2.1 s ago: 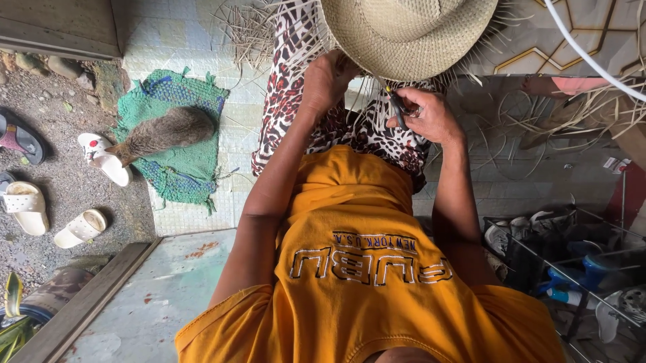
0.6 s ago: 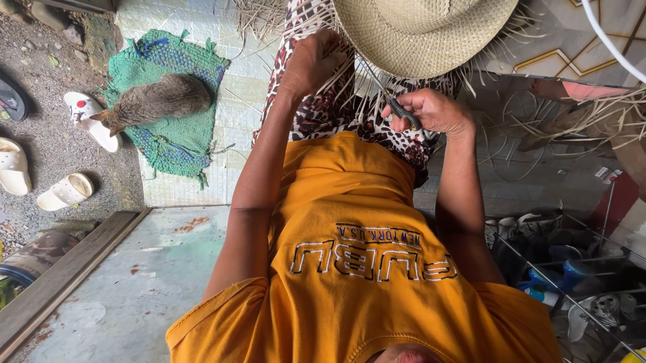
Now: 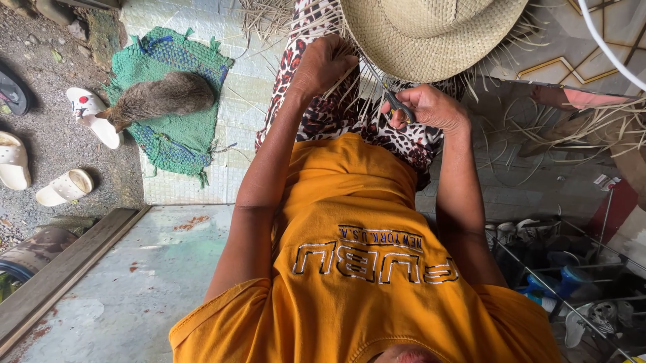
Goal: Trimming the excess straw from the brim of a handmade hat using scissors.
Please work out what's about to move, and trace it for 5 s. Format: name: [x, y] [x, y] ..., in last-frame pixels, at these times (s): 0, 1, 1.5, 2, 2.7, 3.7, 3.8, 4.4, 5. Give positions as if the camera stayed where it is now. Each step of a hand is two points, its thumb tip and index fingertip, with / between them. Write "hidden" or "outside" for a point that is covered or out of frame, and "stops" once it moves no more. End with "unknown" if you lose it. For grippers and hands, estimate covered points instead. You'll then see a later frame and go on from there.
woven straw hat: [432, 22] [454, 8] outside outside outside outside outside outside [451, 4]
black-handled scissors with yellow pivot: [388, 95] [475, 136] [474, 125] [473, 109] [474, 105] [493, 95] [496, 95] [497, 96] [501, 111]
left hand: [352, 62]/[347, 61] [418, 46]/[410, 42] unknown
right hand: [399, 120]/[385, 107] [475, 161]/[459, 142] [471, 169]/[458, 138] [462, 152]/[457, 123] [448, 133]/[464, 106] [459, 125]/[508, 97] [461, 125]/[511, 98] [462, 126]/[519, 94] [463, 147]/[519, 117]

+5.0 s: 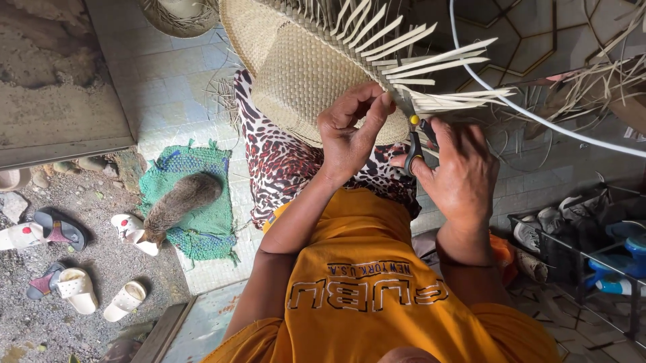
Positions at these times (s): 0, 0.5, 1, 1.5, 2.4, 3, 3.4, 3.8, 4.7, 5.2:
woven straw hat: [311, 75] [315, 74] [320, 76] [319, 80] [319, 87] [319, 92] [321, 93] stops
black-handled scissors with yellow pivot: [415, 122] [416, 131] [415, 125] [419, 125] [425, 131] [427, 136] stops
left hand: [389, 97]/[390, 98] [383, 98]/[386, 94] [393, 103]/[396, 102] [393, 108]/[396, 109] [393, 114]/[395, 117] [391, 117]/[392, 122] [396, 120]/[396, 125] [397, 122]/[396, 127] [397, 126]/[394, 128] [394, 121]/[397, 128]
right hand: [399, 161]/[431, 122] [405, 173]/[433, 135] [400, 164]/[428, 128] [403, 159]/[431, 129] [408, 158]/[439, 141] [408, 163]/[445, 151] [406, 168]/[448, 157] [413, 166]/[452, 155] [417, 167]/[454, 153] [418, 165]/[454, 146]

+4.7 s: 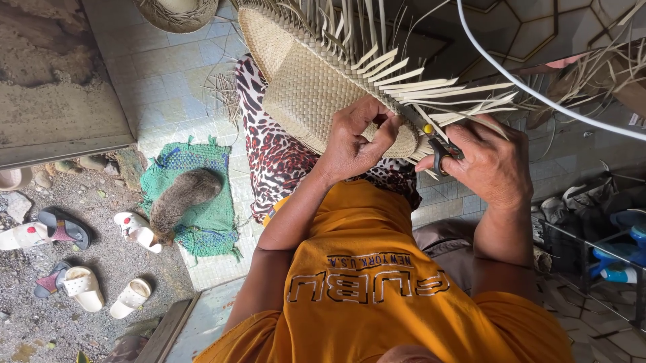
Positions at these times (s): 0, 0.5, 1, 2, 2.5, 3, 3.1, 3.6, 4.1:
woven straw hat: [320, 86] [321, 86] [323, 86] [323, 87] [325, 90] [328, 89] [327, 89] [330, 90] [332, 91]
left hand: [394, 117]/[392, 120] [391, 112]/[395, 120] [393, 123]/[399, 124] [394, 117]/[399, 124] [397, 119]/[401, 127] [400, 127]/[409, 126] [402, 126]/[408, 127] [400, 119]/[404, 127] [404, 126]/[409, 128]
right hand: [416, 159]/[455, 144] [418, 157]/[454, 138] [420, 153]/[452, 133] [418, 154]/[451, 130] [415, 156]/[448, 127] [417, 157]/[450, 124] [419, 156]/[450, 125] [422, 156]/[455, 129] [423, 157]/[461, 138]

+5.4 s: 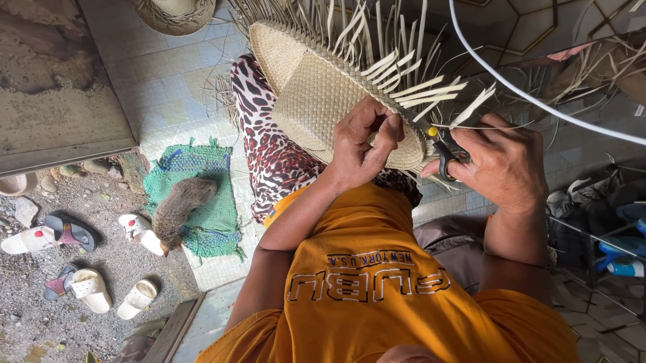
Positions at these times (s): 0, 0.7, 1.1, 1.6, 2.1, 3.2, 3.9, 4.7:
left hand: [392, 121]/[395, 126] [398, 125]/[401, 126] [398, 124]/[400, 127] [402, 127]/[406, 128] [407, 132]/[410, 132] [402, 126]/[407, 130] [405, 132]/[409, 134] [401, 123]/[404, 126]
right hand: [424, 160]/[460, 135] [429, 156]/[459, 134] [425, 156]/[461, 135] [432, 156]/[462, 134] [438, 154]/[467, 135] [441, 159]/[461, 128] [441, 157]/[470, 135] [442, 158]/[474, 137]

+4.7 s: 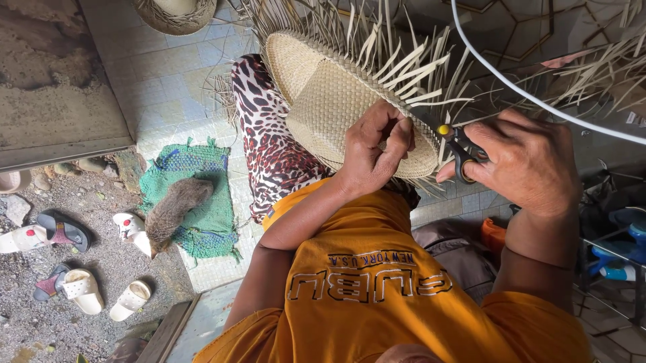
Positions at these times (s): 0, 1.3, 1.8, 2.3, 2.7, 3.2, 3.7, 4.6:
woven straw hat: [341, 101] [344, 102] [345, 104] [346, 103] [345, 105] [345, 106] [344, 105] [317, 84]
right hand: [444, 160]/[476, 139] [445, 170]/[480, 140] [448, 166]/[481, 142] [445, 165]/[485, 143] [442, 168]/[481, 144] [436, 174]/[482, 144] [438, 165]/[476, 139] [417, 167]/[462, 134]

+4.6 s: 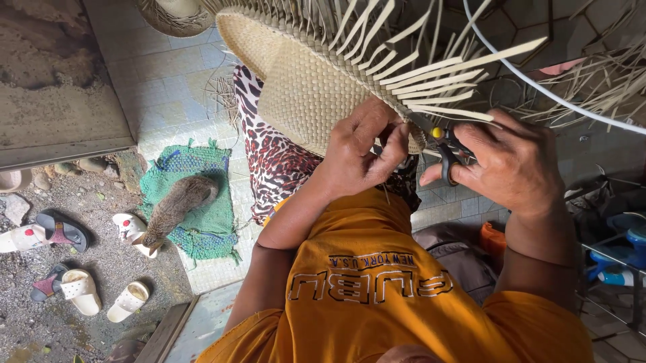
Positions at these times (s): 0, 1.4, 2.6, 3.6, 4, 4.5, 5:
woven straw hat: [321, 85] [327, 83] [331, 86] [333, 87] [335, 91] stops

